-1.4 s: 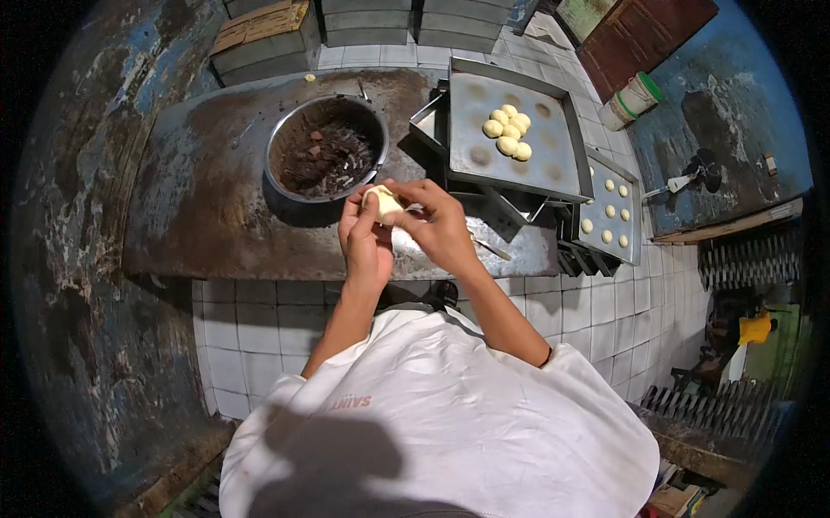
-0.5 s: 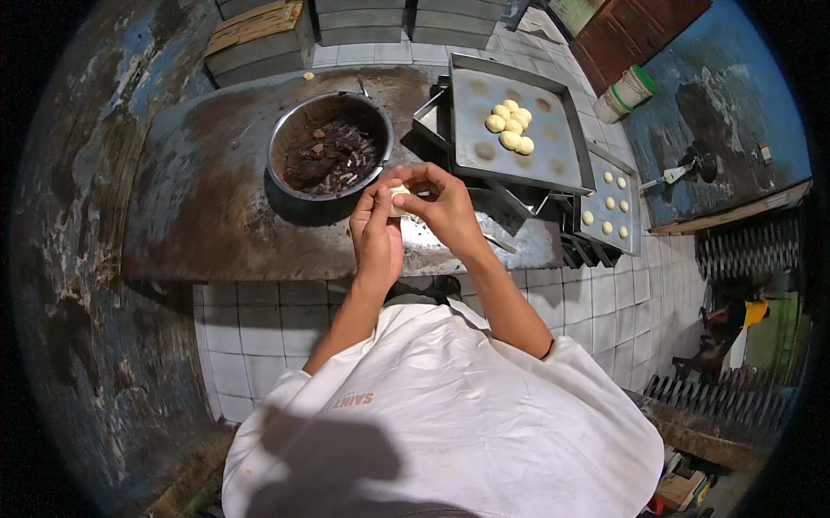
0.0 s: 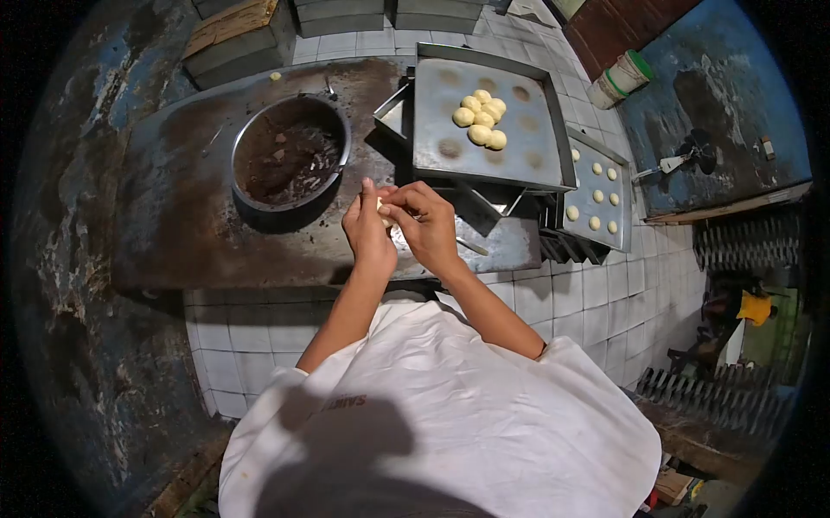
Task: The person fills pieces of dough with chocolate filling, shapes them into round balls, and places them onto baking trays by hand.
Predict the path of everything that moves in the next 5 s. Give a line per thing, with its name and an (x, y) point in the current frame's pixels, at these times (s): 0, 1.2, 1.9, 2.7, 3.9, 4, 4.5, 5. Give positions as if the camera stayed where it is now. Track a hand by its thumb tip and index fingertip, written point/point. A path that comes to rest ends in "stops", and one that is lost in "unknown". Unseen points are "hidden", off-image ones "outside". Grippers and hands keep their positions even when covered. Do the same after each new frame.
pale dough ball: (383, 207) hidden (450, 146) stops
pale dough ball: (497, 140) (497, 140) (495, 181) (364, 230) (280, 224) (301, 212) (409, 207) (440, 216)
metal spoon: (472, 246) (472, 246) (472, 246) (453, 237) (275, 184) (302, 193) (460, 238) hidden
left hand: (364, 183)/(383, 192) (345, 290)/(344, 283) (517, 166)/(511, 168) (338, 211)/(349, 205) (240, 214)/(248, 206) (264, 200)/(272, 191) (391, 188)/(415, 179) (463, 233)/(453, 207)
right hand: (385, 216)/(386, 196) (427, 139)/(423, 115) (538, 168)/(527, 167) (465, 243)/(464, 234) (284, 182)/(294, 182) (314, 193)/(322, 191) (469, 238)/(471, 240) (475, 227)/(471, 191)

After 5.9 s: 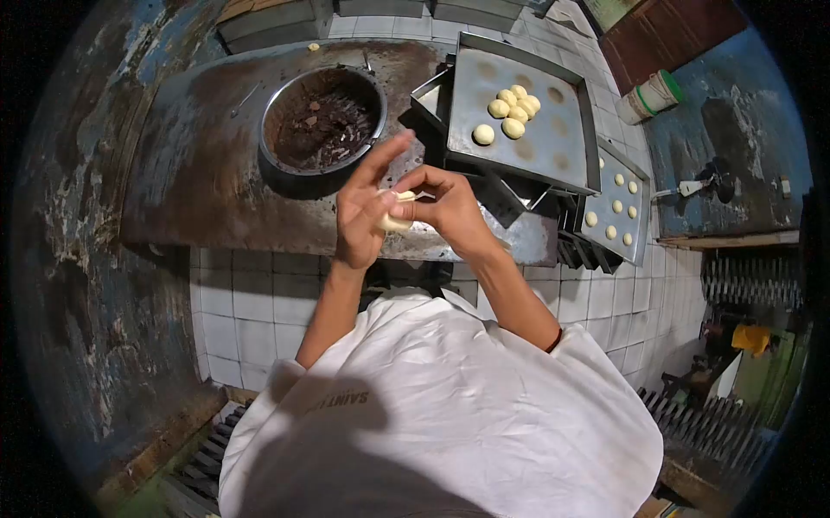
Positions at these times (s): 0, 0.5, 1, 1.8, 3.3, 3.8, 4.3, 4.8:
pale dough ball: (397, 211) (373, 195) (366, 192) (459, 189) (565, 159) stops
pale dough ball: (512, 127) (512, 127) (512, 127) (512, 127) (514, 126) (533, 165) (404, 209) (286, 222)
metal spoon: hidden (489, 233) (489, 233) (489, 233) (489, 233) (489, 233) (476, 232) (415, 198)
left hand: (390, 188)/(402, 141) (340, 190)/(363, 178) (337, 193)/(352, 179) (473, 159)/(484, 169) (449, 176)/(449, 173) (542, 159)/(539, 156) (384, 194)/(396, 191) (258, 215)/(269, 211)
right hand: (393, 210)/(395, 189) (376, 191)/(377, 166) (370, 214)/(364, 190) (491, 176)/(495, 167) (524, 137)/(525, 130) (554, 144)/(547, 151) (488, 237)/(490, 228) (323, 143)/(323, 142)

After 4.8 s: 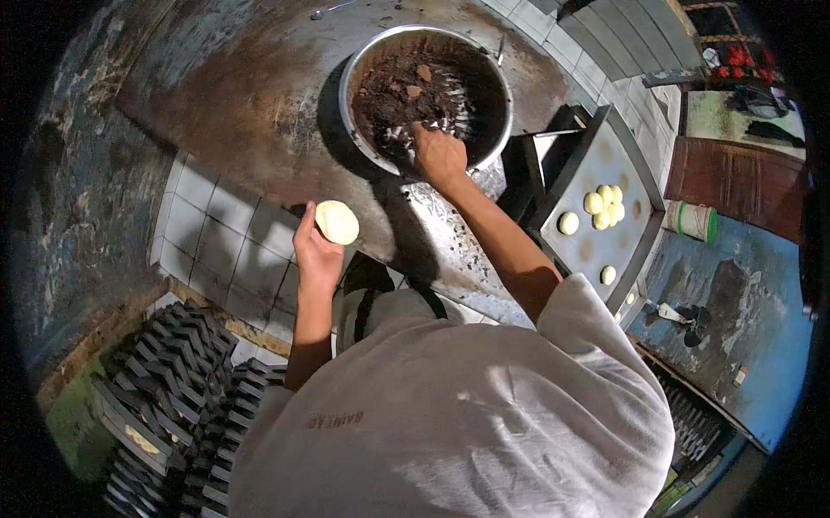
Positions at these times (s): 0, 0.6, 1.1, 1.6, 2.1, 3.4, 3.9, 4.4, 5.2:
pale dough ball: (337, 221) (342, 197) (497, 245) (537, 299) (543, 305) (492, 264) (518, 277) hidden hidden
metal spoon: (475, 247) (418, 156) (502, 282) hidden hidden (516, 300) stops
left hand: (308, 204)/(323, 201) (314, 183)/(325, 177) (497, 232)/(515, 233) (552, 303)/(555, 294) (561, 326)/(559, 306) (506, 293)/(518, 283) (552, 299)/(557, 297) (603, 316)/(603, 314) (508, 306)/(511, 296)
right hand: (421, 138)/(419, 133) (421, 163)/(438, 172) (509, 292)/(512, 295) (583, 320)/(566, 301) (575, 351)/(579, 335) (513, 337)/(532, 323) (560, 322)/(563, 312) (593, 323)/(595, 307) (606, 240)/(622, 221)

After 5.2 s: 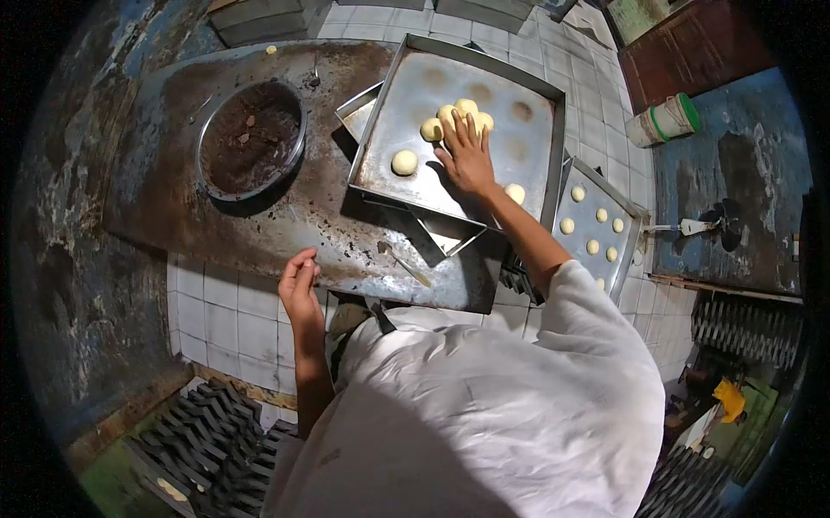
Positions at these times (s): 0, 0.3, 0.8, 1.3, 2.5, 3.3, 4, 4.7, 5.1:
pale dough ball: (455, 139) (454, 138) (483, 172) (370, 240) (205, 238) (345, 242) (332, 246) (237, 230) (230, 235)
metal spoon: (406, 265) (406, 265) (406, 265) hidden (239, 176) (398, 257) (409, 262) (419, 266) (419, 266)
left hand: (301, 260)/(308, 251) (296, 267)/(296, 255) (426, 197)/(425, 178) (348, 223)/(371, 223) (179, 234)/(187, 229) (294, 226)/(336, 217) (327, 263)/(319, 230) (203, 231)/(211, 189) (196, 218)/(221, 217)
right hand: (440, 150)/(447, 120) (450, 147)/(464, 120) (490, 170)/(492, 165) (396, 221)/(376, 231) (240, 175)/(243, 176) (399, 249)/(406, 244) (342, 249)/(341, 239) (225, 244)/(229, 227) (226, 229)/(229, 215)

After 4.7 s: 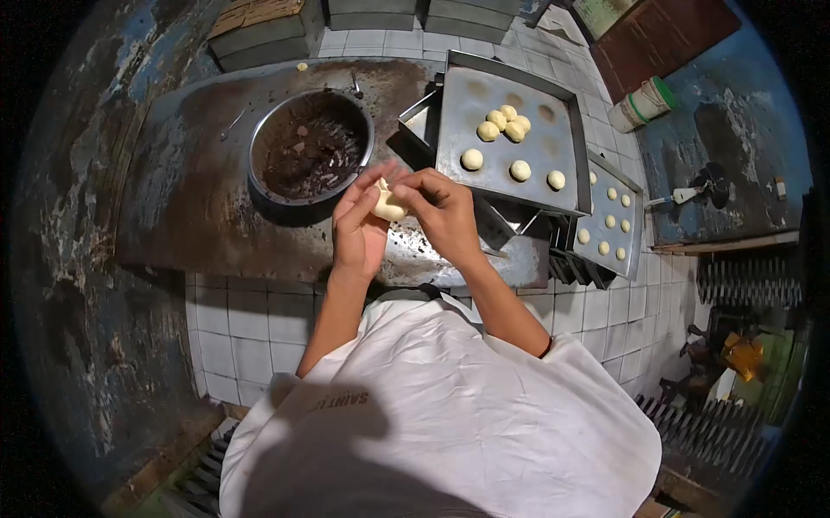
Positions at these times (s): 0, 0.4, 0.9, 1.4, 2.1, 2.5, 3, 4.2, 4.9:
pale dough ball: (388, 202) (373, 211) (372, 204) (438, 193) (556, 181) (556, 144) stops
pale dough ball: (515, 131) (515, 131) (515, 131) (515, 131) (515, 131) (515, 131) (515, 131) (402, 239) (302, 265)
metal spoon: (494, 253) (494, 253) (494, 253) (494, 253) (494, 253) (494, 253) (494, 253) (470, 248) (325, 163)
left hand: (378, 192)/(383, 153) (353, 185)/(383, 185) (358, 202)/(370, 187) (434, 175)/(443, 181) (536, 192)/(526, 180) (408, 257)/(408, 250) (393, 269)/(392, 263) (386, 205)/(402, 200) (252, 244)/(259, 240)
right hand: (391, 210)/(393, 194) (386, 198)/(394, 182) (382, 222)/(381, 199) (458, 202)/(459, 187) (569, 187)/(564, 176) (561, 123)/(562, 119) (551, 115)/(556, 107) (472, 235)/(475, 228) (327, 161)/(323, 157)

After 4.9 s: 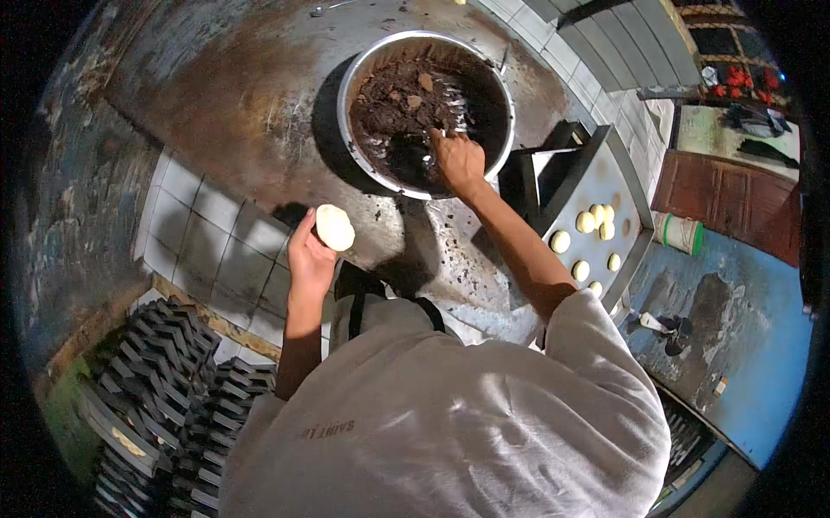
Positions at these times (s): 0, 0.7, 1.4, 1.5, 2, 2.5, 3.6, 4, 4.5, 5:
pale dough ball: (335, 228) (413, 203) (386, 234) (367, 231) (312, 220) (380, 196) (487, 275) (491, 270) (478, 239) (481, 257)
metal spoon: (434, 145) (465, 233) (500, 228) (465, 193) (456, 203) (446, 215) (520, 325) (523, 338) (527, 358) (527, 358)
left hand: (309, 213)/(318, 208) (416, 209)/(434, 204) (391, 267)/(409, 253) (362, 257)/(380, 243) (282, 221)/(295, 210) (368, 199)/(388, 190) (537, 329)/(557, 322) (540, 342)/(543, 319) (533, 335)/(535, 305) (534, 376)/(556, 352)
right hand: (442, 148)/(438, 137) (480, 252)/(486, 252) (511, 251)/(515, 247) (482, 211)/(485, 206) (415, 144)/(417, 147) (469, 228)/(473, 232) (533, 323)/(531, 314) (533, 359)/(558, 328) (533, 362)/(550, 350) (530, 383)/(547, 366)

